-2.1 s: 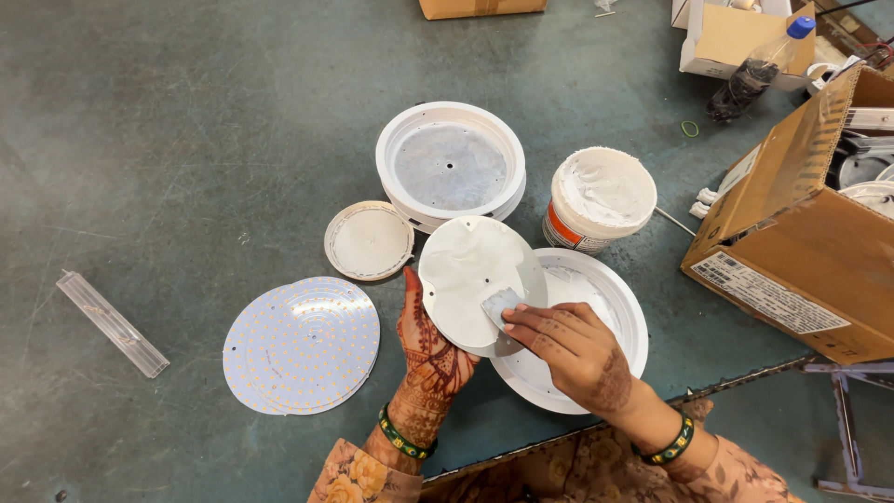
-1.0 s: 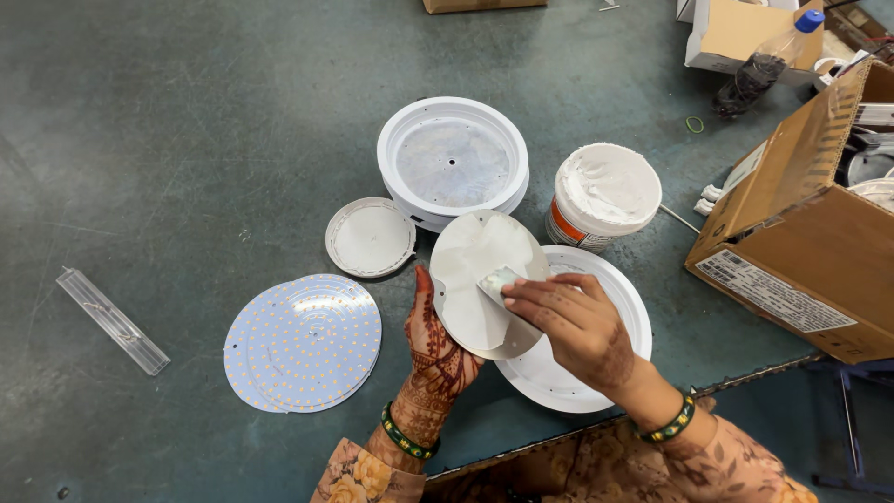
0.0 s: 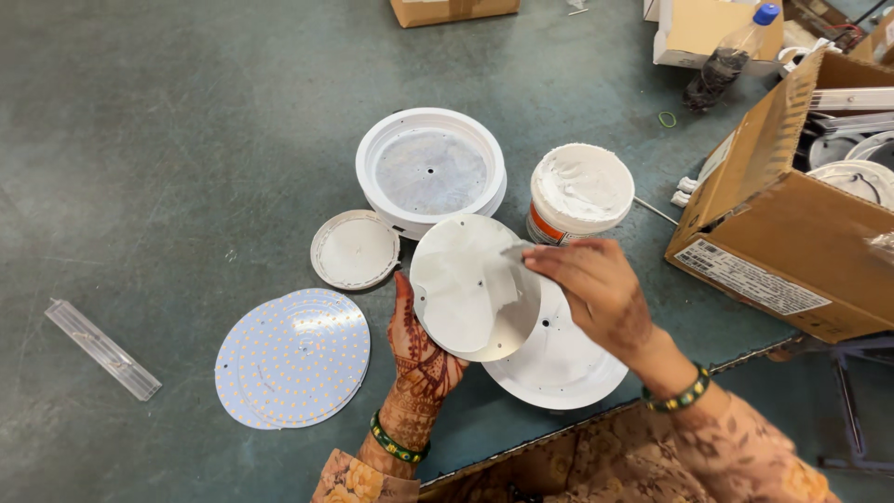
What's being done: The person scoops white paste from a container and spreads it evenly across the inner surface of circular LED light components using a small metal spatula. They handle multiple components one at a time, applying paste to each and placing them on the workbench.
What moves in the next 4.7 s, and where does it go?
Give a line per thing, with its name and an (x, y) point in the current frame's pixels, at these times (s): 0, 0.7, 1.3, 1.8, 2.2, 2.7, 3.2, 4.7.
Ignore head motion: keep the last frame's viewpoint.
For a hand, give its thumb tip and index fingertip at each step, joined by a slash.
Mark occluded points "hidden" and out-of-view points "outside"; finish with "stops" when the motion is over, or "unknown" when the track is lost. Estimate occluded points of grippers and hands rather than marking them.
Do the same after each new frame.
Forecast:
small metal spatula: (520, 253) (522, 280) (524, 325) (611, 192) (583, 197) (560, 254) (509, 323) (509, 334)
round LED board: (475, 286) (475, 289) (459, 285) (452, 280) (458, 280) (480, 290) (466, 282) (454, 279)
left hand: (395, 277)/(454, 258) (401, 281)/(453, 266) (383, 283)/(433, 258) (372, 281)/(424, 252) (377, 282)/(427, 253) (401, 284)/(454, 263) (389, 280)/(440, 255) (384, 292)/(427, 258)
right hand: (554, 278)/(532, 263) (554, 302)/(532, 292) (551, 355)/(532, 338) (613, 198)/(608, 181) (585, 196)/(581, 183) (568, 269)/(560, 251) (546, 336)/(532, 325) (544, 357)/(523, 344)

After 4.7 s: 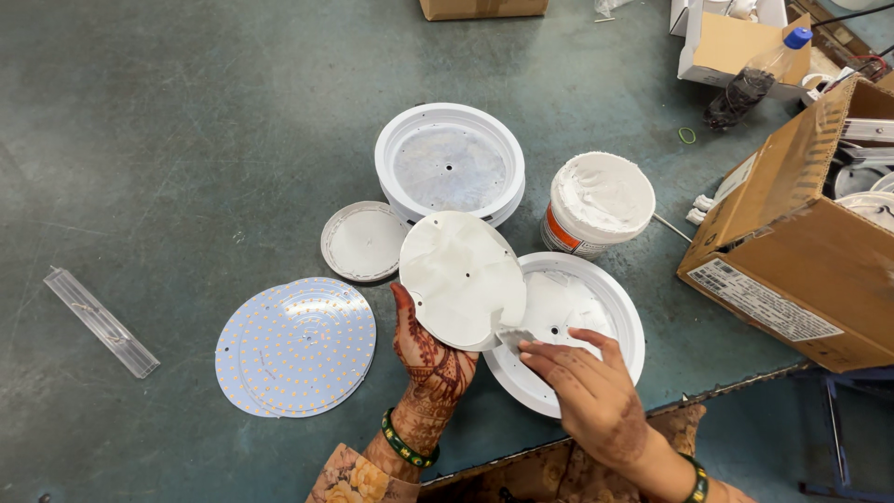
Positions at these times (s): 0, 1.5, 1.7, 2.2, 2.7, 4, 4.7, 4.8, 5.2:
small metal spatula: (517, 340) (508, 347) (514, 355) (534, 348) (567, 316) (522, 252) (574, 251) (573, 247) (599, 273)
round LED board: (462, 279) (480, 288) (474, 287) (472, 286) (481, 285) (493, 290) (496, 294) stops
left hand: (392, 287)/(436, 256) (407, 279)/(469, 262) (398, 278)/(460, 256) (389, 279)/(450, 252) (401, 284)/(466, 265) (436, 298)/(489, 280) (414, 293)/(479, 278) (413, 293)/(480, 279) (408, 288)/(480, 276)
right hand: (550, 366)/(530, 351) (548, 360)/(530, 360) (550, 379)/(538, 375) (562, 378)/(552, 369) (598, 336)/(589, 324) (518, 284)/(513, 254) (606, 276)/(591, 253) (607, 271)/(594, 249) (625, 285)/(614, 272)

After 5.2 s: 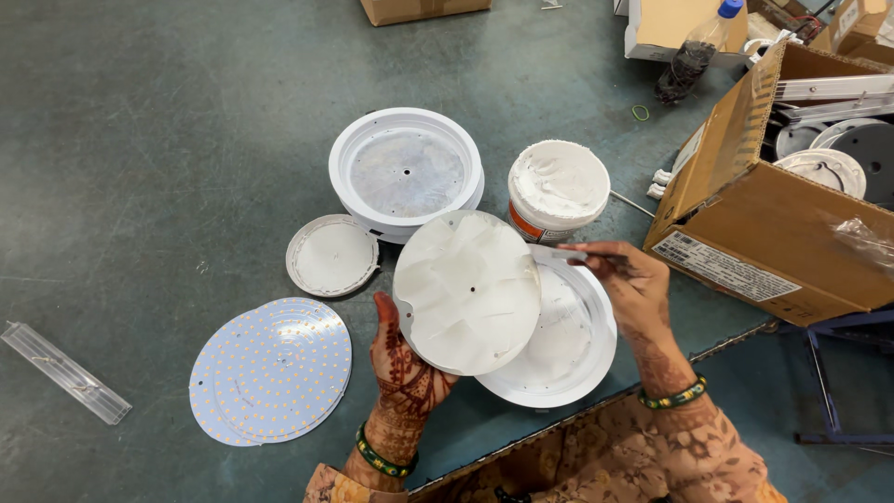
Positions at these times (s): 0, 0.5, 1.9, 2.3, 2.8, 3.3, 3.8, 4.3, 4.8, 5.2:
small metal spatula: (566, 256) (601, 270) (566, 255) (580, 259) (636, 286) (674, 309) (675, 312) (671, 294) (669, 299) (658, 304)
round LED board: (468, 292) (465, 295) (505, 280) (532, 281) (528, 300) (518, 314) (526, 315) (527, 310) (373, 259) (181, 231)
round white light housing: (539, 328) (539, 328) (539, 328) (539, 328) (539, 328) (539, 328) (539, 328) (535, 315) (376, 264) (179, 232)
left hand: (376, 295)/(448, 274) (379, 294)/(446, 277) (486, 332)/(499, 274) (529, 333)/(545, 268) (536, 368)/(560, 307) (537, 393)/(562, 338) (549, 380)/(563, 326) (514, 384)/(538, 372) (368, 340)/(339, 317) (249, 250)/(233, 227)
right hand: (592, 265)/(580, 253) (615, 274)/(607, 261) (573, 255)/(566, 247) (582, 258)/(572, 252) (650, 284)/(642, 279) (695, 309)/(686, 302) (698, 315)/(695, 306) (688, 291)/(680, 286) (686, 288)/(677, 286) (677, 285)/(666, 284)

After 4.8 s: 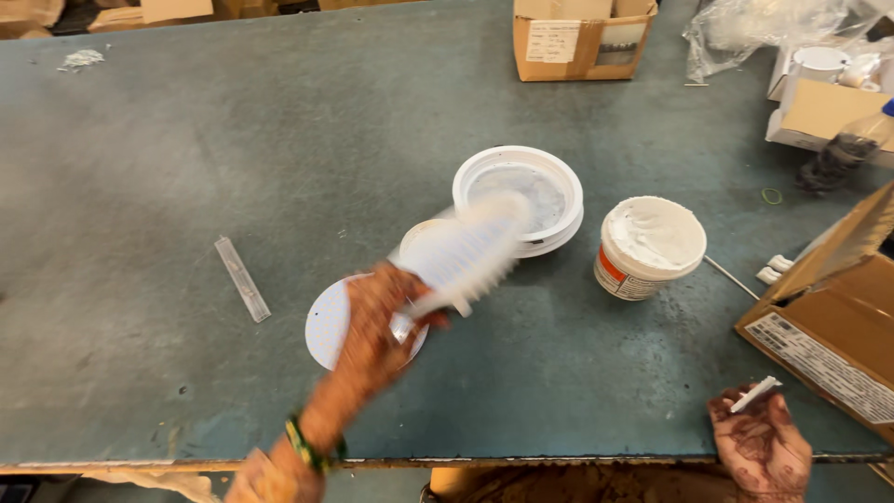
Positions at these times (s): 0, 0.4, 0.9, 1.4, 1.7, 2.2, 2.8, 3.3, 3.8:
small metal spatula: (754, 395) (740, 397) (722, 403) (732, 397) (727, 390) (699, 250) (637, 224) (674, 241) (645, 266)
round LED board: (461, 256) (334, 204) stops
round white light housing: (462, 257) (332, 204) (327, 208) stops
round white light housing: (517, 193) (517, 193) (515, 194) (537, 315) (554, 379) stops
left hand: (438, 319)/(423, 288) (373, 230)/(368, 209) (506, 249)/(512, 234) (472, 362)/(485, 359) (506, 447)/(522, 436) (516, 322)/(506, 298) (510, 333)/(510, 309) stops
right hand: (779, 390)/(767, 383) (769, 384)/(755, 378) (750, 394)/(743, 372) (749, 397)/(737, 376) (746, 396)/(744, 384) (715, 263)/(717, 248) (644, 229)/(632, 219) (669, 247)/(665, 232) (657, 271)/(649, 255)

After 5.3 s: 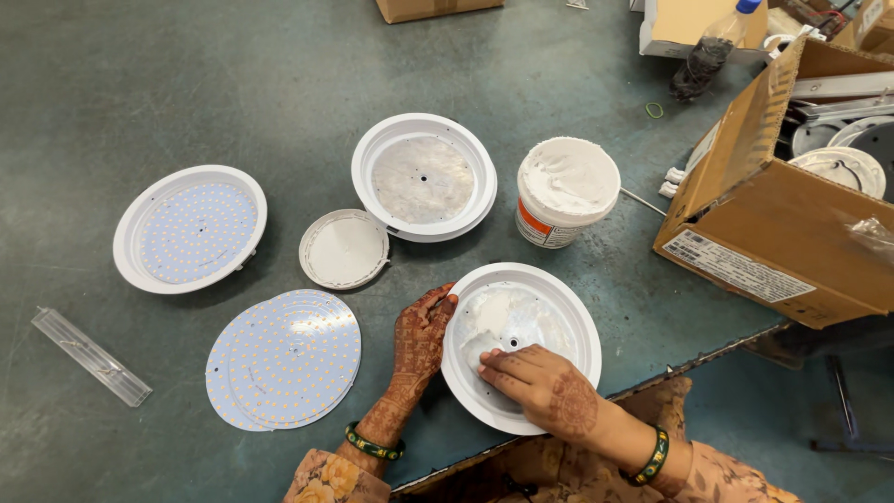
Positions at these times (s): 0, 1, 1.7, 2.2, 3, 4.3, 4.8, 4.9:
small metal spatula: (482, 358) (508, 334) (479, 301) (506, 299) (522, 318) (518, 314) (550, 381) (553, 388)
right hand: (510, 387)/(485, 367) (540, 341)/(511, 327) (516, 313)/(492, 302) (540, 311)/(514, 300) (557, 326)/(531, 311) (565, 329)/(533, 315) (588, 408)/(556, 382) (595, 422)/(559, 391)

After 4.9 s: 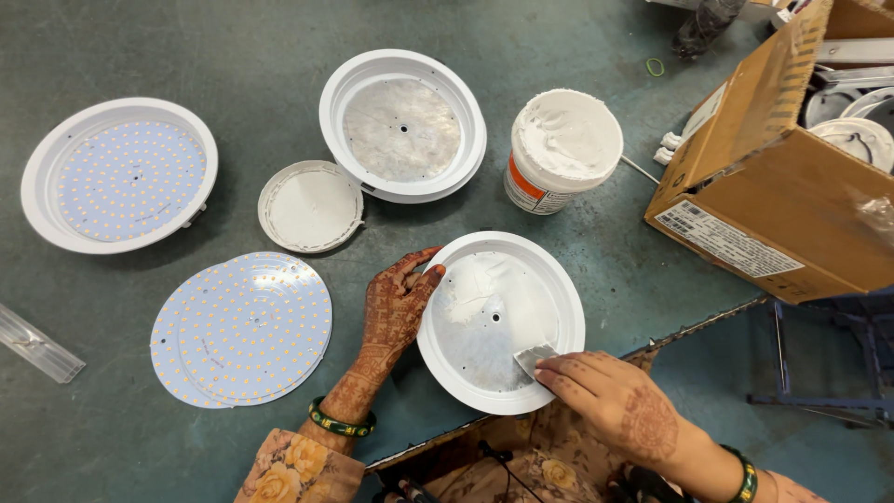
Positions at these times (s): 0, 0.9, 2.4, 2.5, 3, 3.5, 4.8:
small metal spatula: (535, 361) (471, 306) (452, 283) (454, 289) (499, 371) (503, 318) (591, 156)
left hand: (443, 269)/(440, 251) (446, 262)/(447, 249) (440, 262)/(442, 247) (440, 262)/(443, 247) (440, 263)/(442, 248) (439, 263)/(441, 248) (432, 278)/(426, 266)
right hand: (575, 394)/(541, 365) (511, 319)/(480, 303) (496, 295)/(467, 285) (495, 304)/(466, 294) (543, 379)/(512, 363) (539, 333)/(512, 319) (603, 166)/(603, 150)

